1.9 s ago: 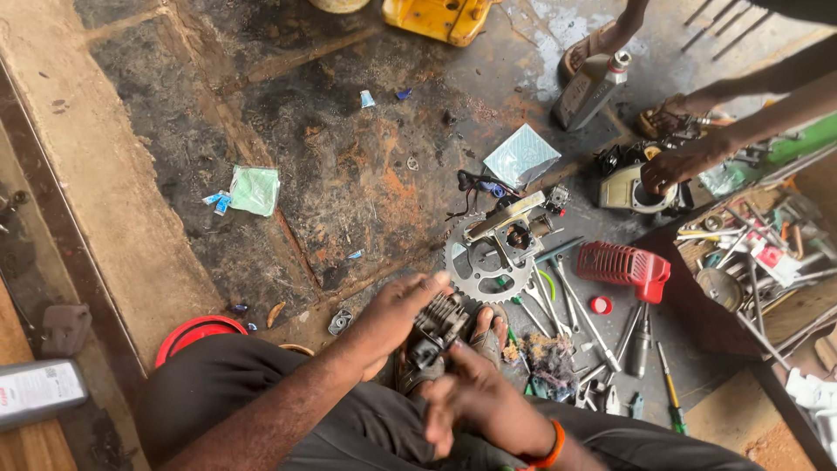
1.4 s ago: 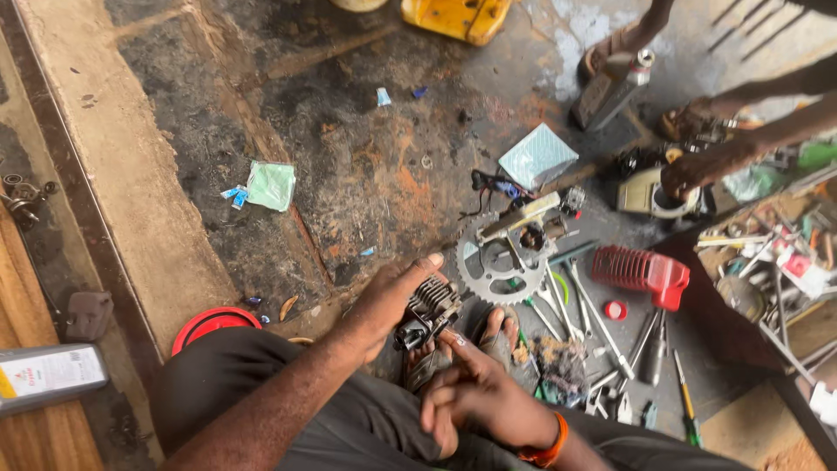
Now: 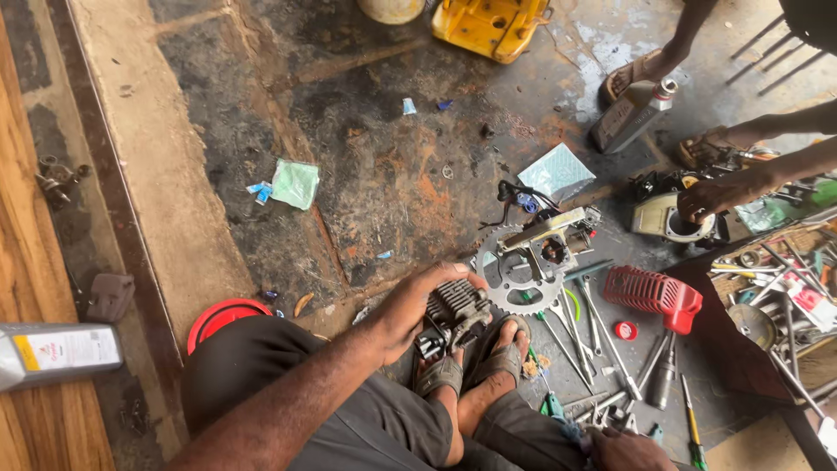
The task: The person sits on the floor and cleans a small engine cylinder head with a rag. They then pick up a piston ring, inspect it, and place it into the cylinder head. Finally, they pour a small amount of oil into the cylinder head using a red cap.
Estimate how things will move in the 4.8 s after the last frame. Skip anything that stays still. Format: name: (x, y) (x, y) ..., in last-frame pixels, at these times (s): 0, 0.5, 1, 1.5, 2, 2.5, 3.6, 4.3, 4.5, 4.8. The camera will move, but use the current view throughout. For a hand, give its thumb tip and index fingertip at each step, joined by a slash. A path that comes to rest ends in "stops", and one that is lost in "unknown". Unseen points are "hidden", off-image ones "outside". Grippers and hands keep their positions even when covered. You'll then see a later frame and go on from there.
finned engine cylinder head: (455, 311) (462, 319) (455, 317) (474, 296) (563, 338) (631, 348) (635, 263) (623, 258) stops
engine crankcase with cream housing and wires: (548, 237) (548, 237) (548, 237) (548, 237) (548, 237) (548, 237) (538, 247) (551, 265) stops
dirty multicolored rag: (591, 440) (583, 441) (579, 436) (576, 379) stops
left hand: (458, 268)/(481, 291) (465, 279)/(483, 296) (452, 276)/(466, 293) (492, 297)/(481, 277) (590, 351)/(543, 321) (597, 382)/(592, 349) (566, 277)/(549, 257) (587, 290)/(569, 289) (594, 286)/(579, 294) (594, 283)/(579, 290)
right hand: (581, 443)/(575, 421) (585, 459)/(601, 452) (564, 454)/(564, 421) (600, 449)/(623, 399) (566, 393)/(624, 330) (676, 362)/(628, 319) (652, 254)/(634, 245) (629, 251)/(621, 241) stops

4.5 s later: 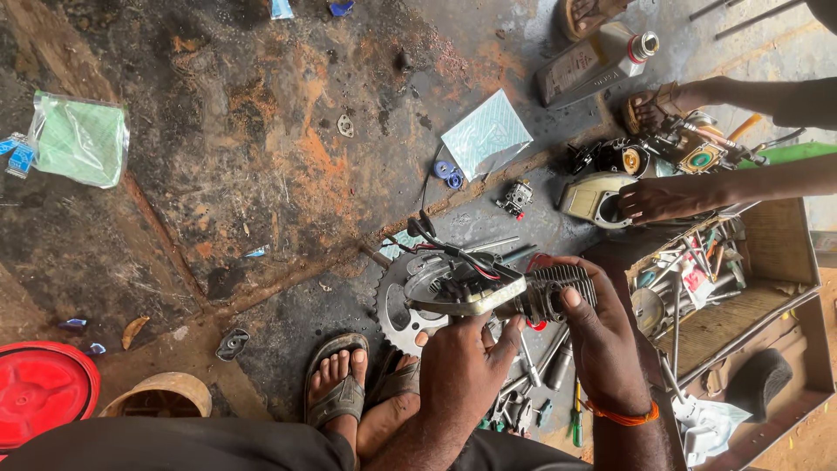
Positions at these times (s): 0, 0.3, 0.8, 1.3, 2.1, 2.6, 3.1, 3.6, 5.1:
finned engine cylinder head: (558, 290) (559, 291) (560, 293) (562, 294) (560, 294) (556, 289) (550, 281) (553, 285) (592, 347)
engine crankcase with cream housing and wires: (473, 290) (473, 289) (476, 291) (474, 290) (476, 290) (476, 279) (471, 266) stops
left hand: (520, 326)/(500, 324) (521, 324)/(502, 322) (520, 327)/(493, 346) (520, 323)/(506, 317) (518, 319)/(506, 320) (513, 321)/(502, 289) (513, 309)/(501, 268) stops
right hand: (568, 289)/(558, 261) (563, 292)/(560, 263) (565, 302)/(565, 262) (566, 307)/(565, 262) (567, 306)/(564, 262) (564, 298)/(559, 258) (577, 283)/(557, 250) (566, 303)/(557, 248) (637, 343)/(577, 293)

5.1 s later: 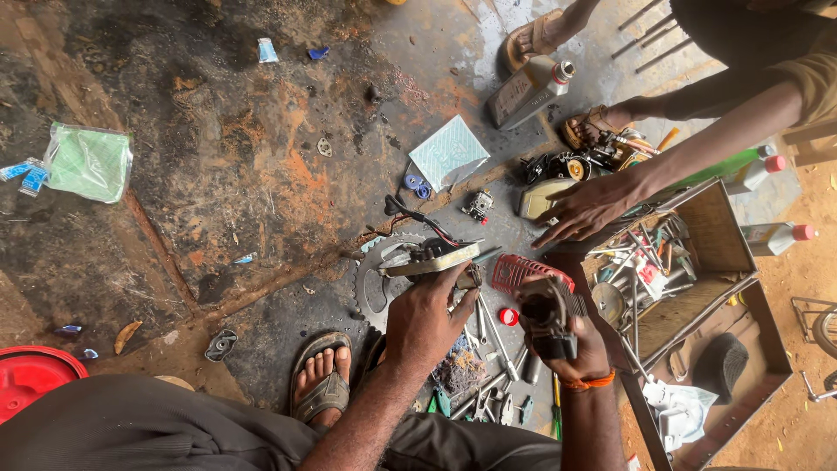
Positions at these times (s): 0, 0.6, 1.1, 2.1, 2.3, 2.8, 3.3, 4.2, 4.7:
finned engine cylinder head: (548, 318) (527, 276) (512, 274) (518, 272) (520, 273) (519, 275) (517, 274) (513, 262) (509, 260)
left hand: (475, 294)/(463, 255) (479, 296)/(466, 262) (486, 293)/(468, 262) (485, 295)/(473, 267) (484, 296)/(474, 267) (484, 295)/(473, 266) (482, 293)/(474, 266) (489, 282)/(477, 239) (493, 282)/(477, 235)
right hand: (583, 307)/(532, 275) (557, 247)/(518, 248) (529, 245)/(503, 252) (525, 261)/(510, 248) (527, 263)/(513, 250) (528, 266)/(514, 250) (523, 268)/(515, 254) (522, 249)/(504, 238) (521, 242)/(501, 234)

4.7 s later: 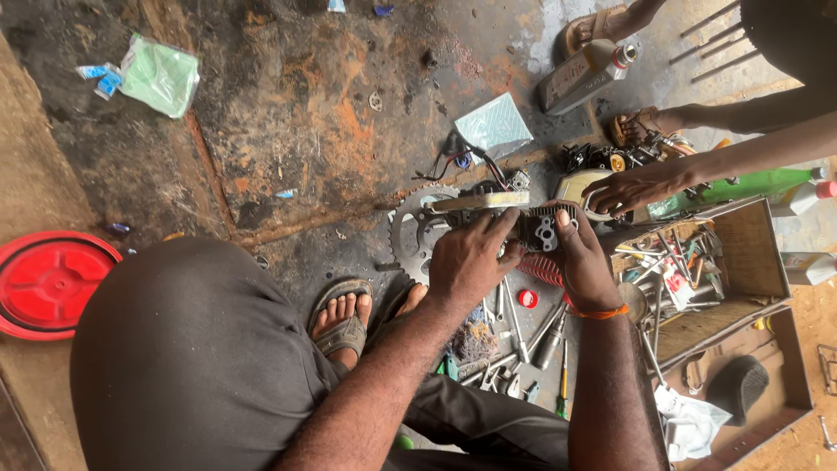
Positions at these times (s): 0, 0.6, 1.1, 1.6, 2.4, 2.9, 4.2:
finned engine cylinder head: (547, 228) (542, 230) (530, 224) (509, 221) (511, 211) (505, 218) (486, 226)
engine crankcase with cream housing and wires: (483, 203) (480, 202) (469, 198) (459, 197) (461, 191) (460, 194) (454, 196)
left hand: (528, 246)/(520, 196) (522, 244)/(516, 194) (510, 238)/(509, 192) (467, 221)/(474, 200) (480, 190)/(481, 205) (503, 202)/(489, 207) (482, 204)/(447, 197)
right hand: (563, 209)/(542, 202) (550, 218)/(539, 202) (563, 199)/(532, 186) (527, 204)/(513, 201) (504, 191)/(507, 179) (513, 198)/(500, 198) (496, 203)/(488, 207)

